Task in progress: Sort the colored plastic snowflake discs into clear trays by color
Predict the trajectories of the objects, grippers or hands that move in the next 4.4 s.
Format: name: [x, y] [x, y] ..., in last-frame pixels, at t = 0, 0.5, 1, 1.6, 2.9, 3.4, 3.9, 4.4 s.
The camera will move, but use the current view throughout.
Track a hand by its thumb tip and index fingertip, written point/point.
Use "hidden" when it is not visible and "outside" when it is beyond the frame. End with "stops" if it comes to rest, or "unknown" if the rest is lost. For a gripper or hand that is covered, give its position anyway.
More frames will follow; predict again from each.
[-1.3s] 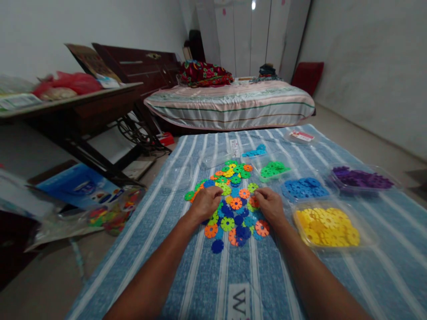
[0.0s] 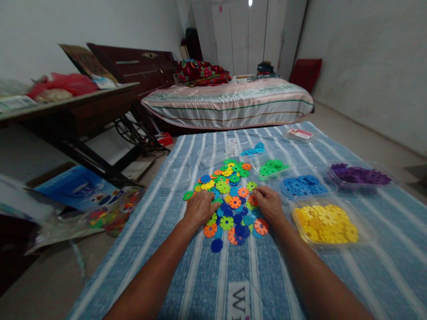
green snowflake disc: [218, 201] [219, 203] [226, 186] hidden hidden hidden hidden hidden
left hand: [217, 203]/[212, 206] [218, 209]/[219, 199] [227, 192]/[222, 195] [231, 191]/[232, 190] [189, 198]/[190, 197] [192, 198]/[189, 197] [190, 194]/[188, 190] [213, 181]/[215, 178]

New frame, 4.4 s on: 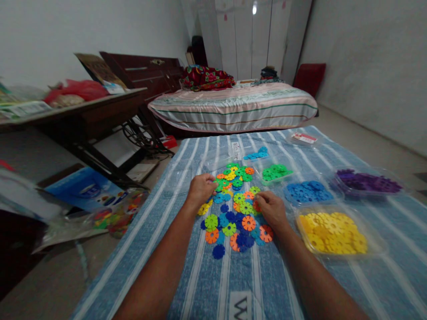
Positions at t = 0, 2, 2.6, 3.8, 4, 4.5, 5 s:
orange snowflake disc: [196, 204] [196, 204] [196, 204] [196, 204] [197, 204] [201, 203] [217, 206]
left hand: [216, 185]/[218, 181] [264, 194]/[266, 198] [213, 192]/[207, 190] [267, 199]/[269, 202] [215, 202]/[215, 207] [203, 209]/[203, 201] [215, 210]/[219, 206]

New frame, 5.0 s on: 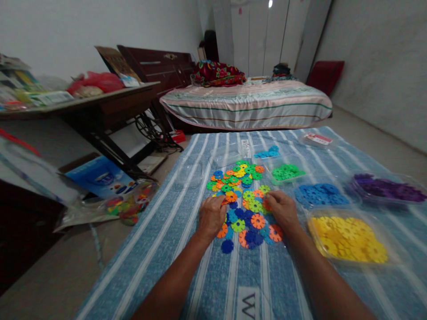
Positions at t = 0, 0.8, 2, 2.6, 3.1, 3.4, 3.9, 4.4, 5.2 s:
orange snowflake disc: [225, 201] [221, 197] [231, 154] stops
orange snowflake disc: [232, 197] [232, 198] [232, 199] [228, 188] [228, 155] stops
orange snowflake disc: [222, 231] [222, 231] [222, 231] [222, 231] [222, 231] [222, 231] [222, 229] [230, 228] [228, 156]
left hand: [223, 205]/[227, 201] [226, 197]/[226, 196] [232, 203]/[232, 199] [231, 182]/[226, 183] [228, 183]/[225, 185] [223, 208]/[219, 212] [221, 232]/[215, 234] [231, 228]/[223, 233] [241, 207]/[241, 210]

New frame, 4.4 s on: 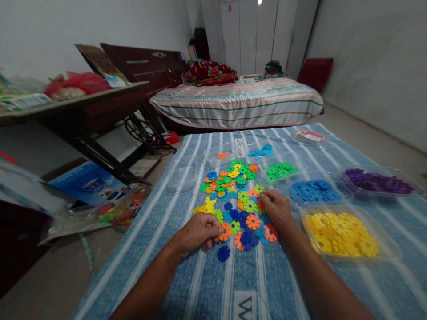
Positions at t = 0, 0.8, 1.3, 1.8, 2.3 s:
orange snowflake disc: [224, 232] [221, 157] stops
left hand: [225, 232]/[217, 238] [236, 209]/[236, 212] [228, 229]/[240, 223] [244, 223]/[243, 219] [250, 225]/[249, 223]

